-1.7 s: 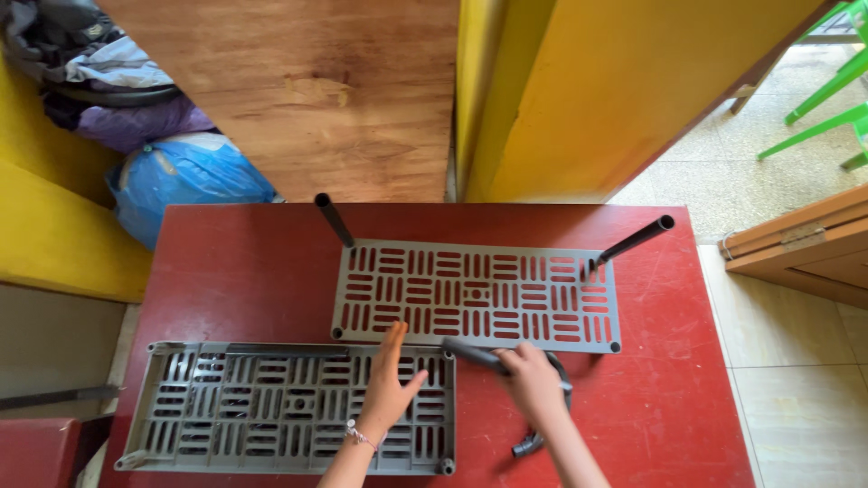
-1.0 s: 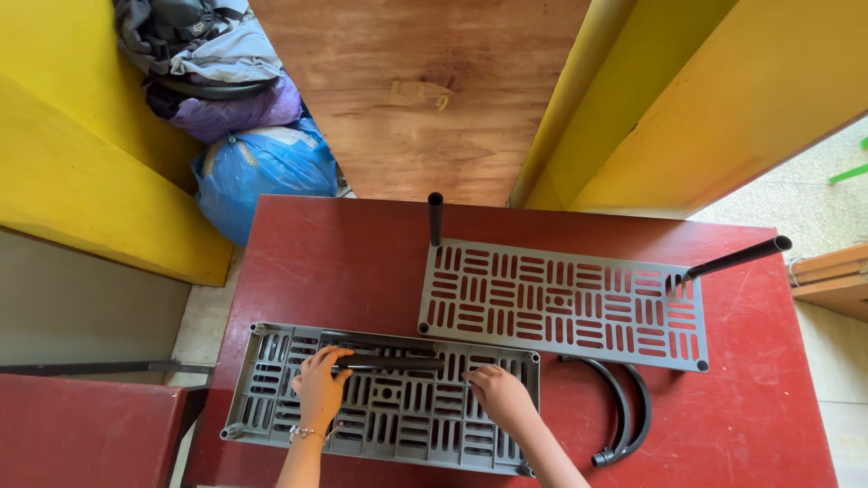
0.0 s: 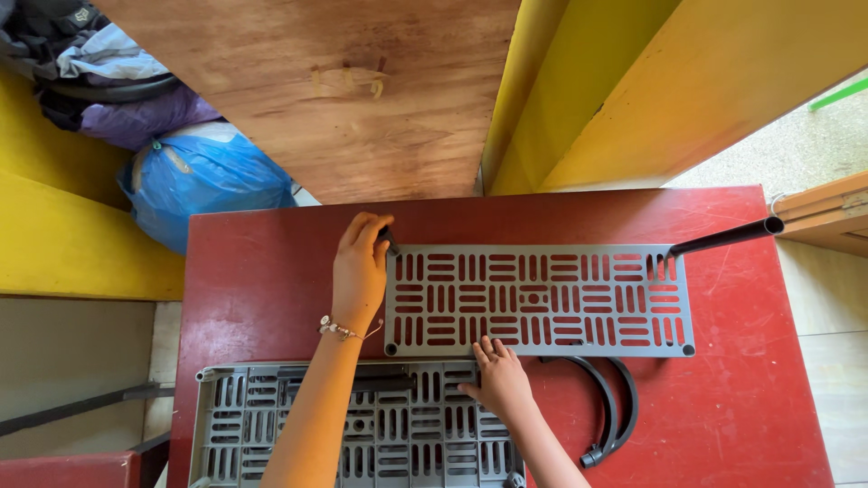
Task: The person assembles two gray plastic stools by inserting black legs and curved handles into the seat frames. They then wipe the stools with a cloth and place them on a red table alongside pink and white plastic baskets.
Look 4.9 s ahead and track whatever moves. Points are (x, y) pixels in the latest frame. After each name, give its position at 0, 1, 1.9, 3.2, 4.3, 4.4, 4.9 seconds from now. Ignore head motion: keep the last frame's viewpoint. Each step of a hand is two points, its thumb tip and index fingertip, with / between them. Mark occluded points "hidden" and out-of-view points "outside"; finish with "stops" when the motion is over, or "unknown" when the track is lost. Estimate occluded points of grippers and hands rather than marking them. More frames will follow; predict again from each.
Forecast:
black plastic tube leg: (388, 240) (371, 372) (350, 337) stops
black plastic tube leg: (726, 237) (726, 237) (726, 237) (732, 162) (437, 355) (433, 353) (444, 346)
gray slotted shelf with black feet: (534, 298) (534, 298) (534, 298) (534, 298) (534, 298) (534, 298) (602, 246)
left hand: (386, 244)/(389, 220) (312, 360)/(315, 350) (463, 378)/(449, 332) (512, 356)/(489, 292) (406, 367)/(406, 350) (403, 369)/(403, 351) (429, 359)/(397, 328)
right hand: (461, 389)/(479, 341) (472, 383)/(482, 338) (572, 310)/(595, 281) (713, 181)/(733, 177) (583, 294)/(575, 290) (590, 295)/(581, 294) (596, 306)/(583, 302)

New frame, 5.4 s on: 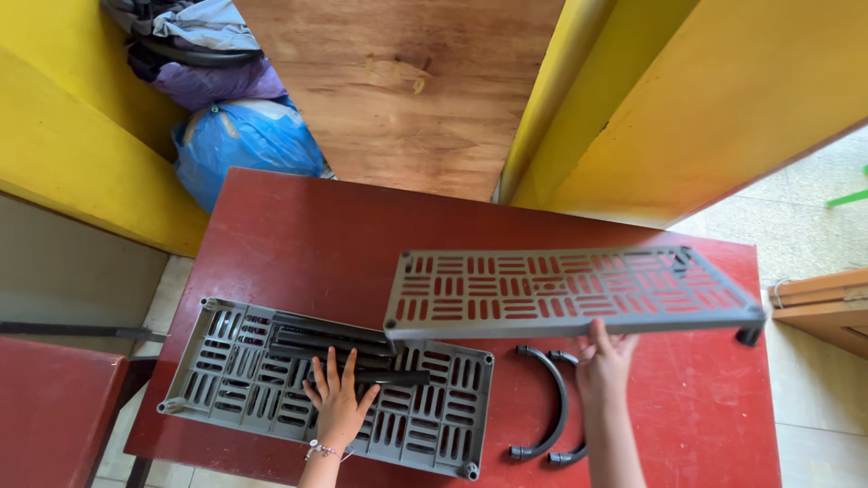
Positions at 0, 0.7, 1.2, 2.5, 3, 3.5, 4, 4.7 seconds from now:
gray slotted shelf with black feet: (556, 289) (563, 204) (364, 272) (360, 370) (355, 373) (361, 375) (351, 384) (333, 418)
left hand: (379, 385)/(354, 350) (379, 396)/(362, 354) (346, 393)/(333, 350) (238, 412)/(239, 406) (220, 405)/(208, 410) (230, 404)/(215, 410) (228, 416)/(213, 423) (368, 440)/(356, 379)
right hand: (597, 320)/(632, 302) (545, 264)/(570, 235) (383, 330)/(385, 302) (494, 370)/(523, 334) (536, 386)/(533, 335) (543, 382)/(546, 335) (539, 384)/(544, 339) (399, 425)/(427, 377)

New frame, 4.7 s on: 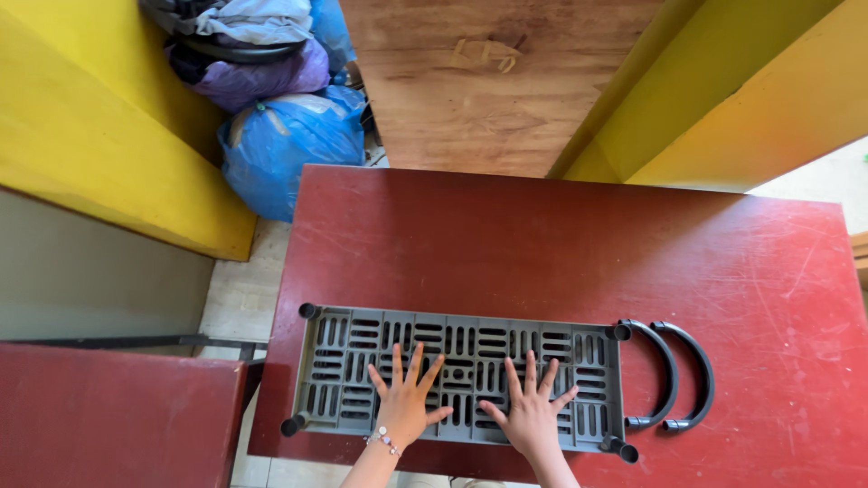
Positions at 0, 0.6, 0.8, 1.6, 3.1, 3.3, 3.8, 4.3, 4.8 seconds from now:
gray slotted shelf with black feet: (458, 375) (480, 342) (480, 342) (480, 342) (480, 342) (480, 342) (491, 339) (488, 366) (408, 404)
stack of gray slotted shelves: hidden hidden hidden hidden hidden hidden (492, 348) (489, 371) (418, 396)
pair of black curved handles: (688, 373) (688, 373) (719, 357) (732, 332) (468, 310) outside stops
left hand: (453, 412)/(442, 354) (487, 426)/(485, 365) (540, 416)/(539, 360) (570, 398)/(564, 353) (383, 332)/(381, 316) (365, 326)/(350, 307) (355, 355)/(355, 349) (336, 420)/(339, 391) outside
right hand: (481, 401)/(509, 356) (600, 363)/(604, 346) (639, 371)/(659, 360) (640, 379)/(665, 360) (495, 319)/(501, 292) (586, 293)/(589, 288) (632, 353)/(629, 346) (627, 361)/(621, 353) (555, 319)/(550, 309)

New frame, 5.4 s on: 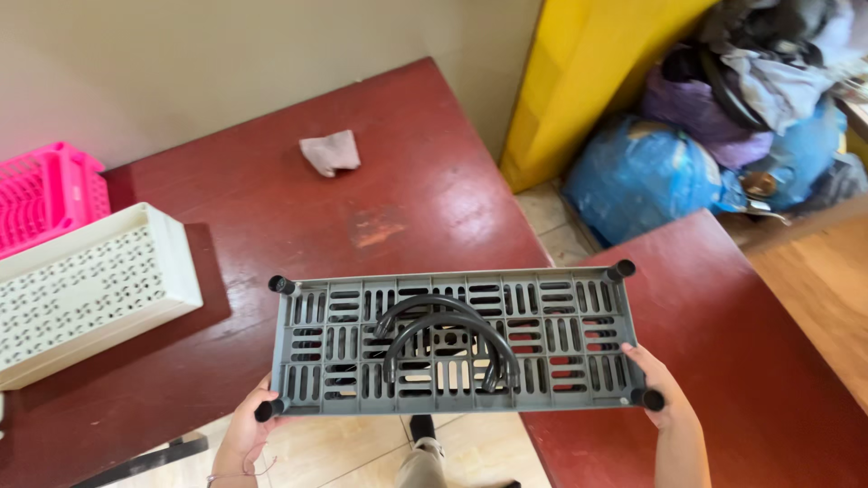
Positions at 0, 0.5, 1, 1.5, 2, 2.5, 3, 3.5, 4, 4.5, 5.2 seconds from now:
gray slotted shelf with black feet: (452, 340) (400, 309) (375, 262) (365, 250) (365, 250) (365, 250) (344, 236) (343, 220) (333, 152) (329, 124) (324, 103)
stack of gray slotted shelves: (452, 347) (408, 317) (382, 270) (368, 255) (368, 255) (368, 255) (347, 242) (347, 227) (337, 160) (334, 134) (330, 115)
small grayish-pink cloth: (330, 152) (330, 152) (330, 152) (330, 152) (327, 160) (336, 149) (429, 218) (434, 231) (424, 178) hidden hidden
left hand: (271, 390)/(284, 367) (226, 387)/(244, 360) (201, 343)/(213, 331) (269, 284)/(225, 262) (302, 266)/(261, 240) (301, 263)/(263, 238) (310, 291)/(255, 243) (308, 282)/(270, 229) (306, 217)/(266, 170) (308, 192)/(268, 150) (309, 179)/(266, 140)
right hand: (627, 347)/(616, 343) (593, 290)/(567, 286) (554, 224)/(527, 217) (410, 160)/(407, 146) (316, 188)/(334, 194) (341, 165)/(351, 159) (406, 190)/(411, 185) (426, 240)/(414, 200) (415, 178)/(406, 145) (412, 153)/(402, 122) (416, 140)/(404, 107)

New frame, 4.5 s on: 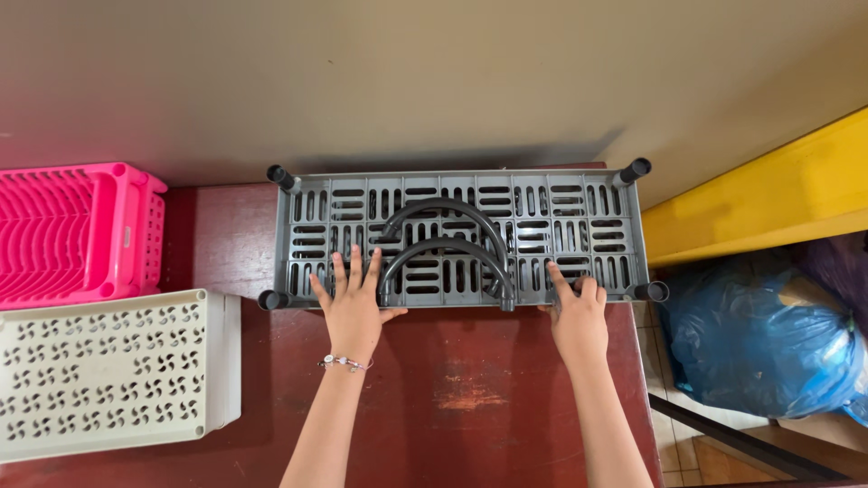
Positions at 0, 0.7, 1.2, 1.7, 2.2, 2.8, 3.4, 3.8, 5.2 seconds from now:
gray slotted shelf with black feet: (458, 237) (467, 224) (490, 229) stops
stack of gray slotted shelves: (458, 247) (467, 234) (490, 248) stops
small grayish-pink cloth: hidden hidden (466, 344) (395, 406) (276, 452) (263, 474) outside outside outside
stack of cream plastic baskets: outside outside outside outside outside outside outside outside (225, 479)
left hand: (404, 313)/(376, 250) (412, 298)/(378, 240) (383, 377)/(349, 336) (320, 441)/(265, 406) outside/(119, 474) outside/(87, 475) outside outside outside
right hand: (547, 307)/(550, 267) (559, 294)/(560, 250) (472, 348)/(489, 304) (400, 408)/(419, 354) (270, 455)/(272, 426) (244, 459)/(239, 440) (241, 480)/(235, 440) (235, 473)/(241, 437) outside

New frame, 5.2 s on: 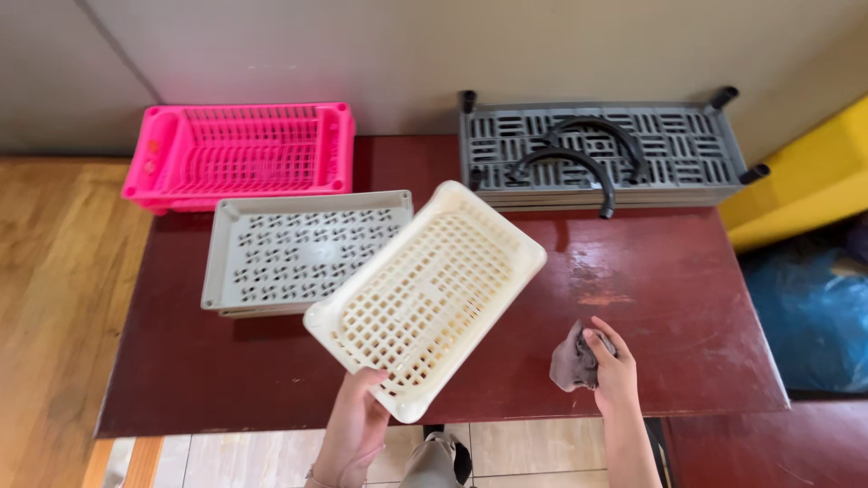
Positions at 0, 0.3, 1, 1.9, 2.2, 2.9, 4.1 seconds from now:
small grayish-pink cloth: (575, 361) (634, 369) (667, 343) (658, 324) (657, 325) (668, 354) hidden
stack of cream plastic baskets: (426, 298) (539, 315) (570, 320) (580, 317) (579, 317) (574, 319) (571, 296)
left hand: (379, 372)/(385, 343) (474, 359)/(472, 335) (498, 322)/(493, 315) (501, 306)/(492, 291) (504, 308)/(489, 286) (500, 297)/(492, 299) (496, 329)/(485, 294)
right hand: (589, 335)/(592, 321) (667, 335)/(660, 332) (645, 323)/(659, 323) (639, 318)/(647, 305) (637, 317)/(646, 305) (631, 321)/(638, 316) (641, 331)/(649, 307)

